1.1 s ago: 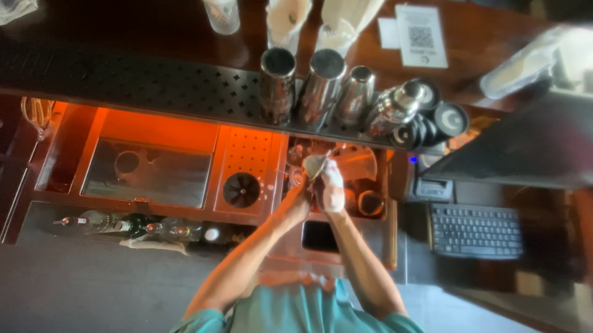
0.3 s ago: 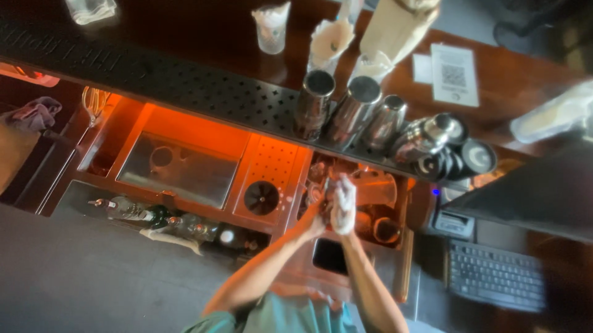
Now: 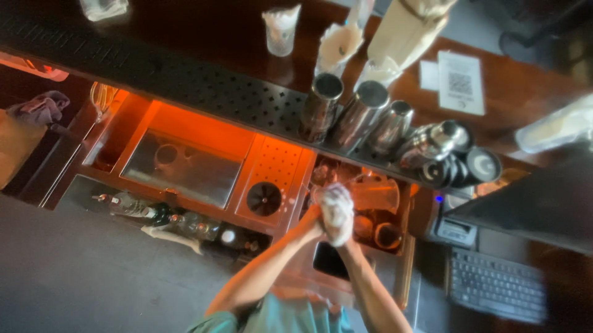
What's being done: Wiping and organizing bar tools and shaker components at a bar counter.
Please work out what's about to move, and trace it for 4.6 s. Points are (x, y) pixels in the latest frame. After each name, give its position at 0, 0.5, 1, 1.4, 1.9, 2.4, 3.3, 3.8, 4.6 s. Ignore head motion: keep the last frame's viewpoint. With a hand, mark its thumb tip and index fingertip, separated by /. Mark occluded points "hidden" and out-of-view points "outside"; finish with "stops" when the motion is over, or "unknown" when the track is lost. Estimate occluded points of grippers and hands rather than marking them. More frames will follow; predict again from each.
small metal mesh strainer: (328, 196) (343, 192) (341, 204) (350, 204) hidden hidden hidden hidden hidden
clear drinking glass: hidden hidden hidden hidden hidden hidden hidden (122, 156) (317, 207)
dark reddish sponge: hidden hidden hidden (357, 222) (347, 223) (341, 231) (319, 267) (291, 242) (335, 219)
left hand: (316, 201)/(321, 192) (331, 210)/(337, 197) (334, 213)/(332, 226) (324, 212)/(329, 213) (245, 220)/(251, 211) (113, 199)/(120, 195) (155, 145)/(155, 149) (121, 134)/(117, 135) (305, 183)/(311, 188)
right hand: (326, 198)/(324, 189) (340, 189)/(338, 194) (358, 193)/(346, 188) (366, 195)/(358, 197) (355, 204)/(349, 212) (351, 218)/(345, 221) (333, 255)/(325, 255) (303, 232)/(299, 228) (349, 210)/(338, 204)

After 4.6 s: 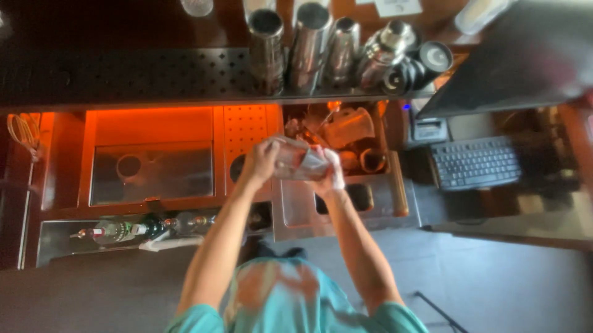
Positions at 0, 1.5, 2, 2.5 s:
clear drinking glass: (296, 160) (327, 158) (318, 151) (321, 158)
dark reddish sponge: (317, 165) (342, 144) (347, 155) hidden
left hand: (276, 142)/(284, 144) (315, 158)/(318, 153) (311, 144)/(328, 139) (309, 149)/(319, 149)
right hand: (327, 151)/(315, 150) (337, 146)/(334, 133) (342, 141)/(336, 140) (330, 172)/(326, 165)

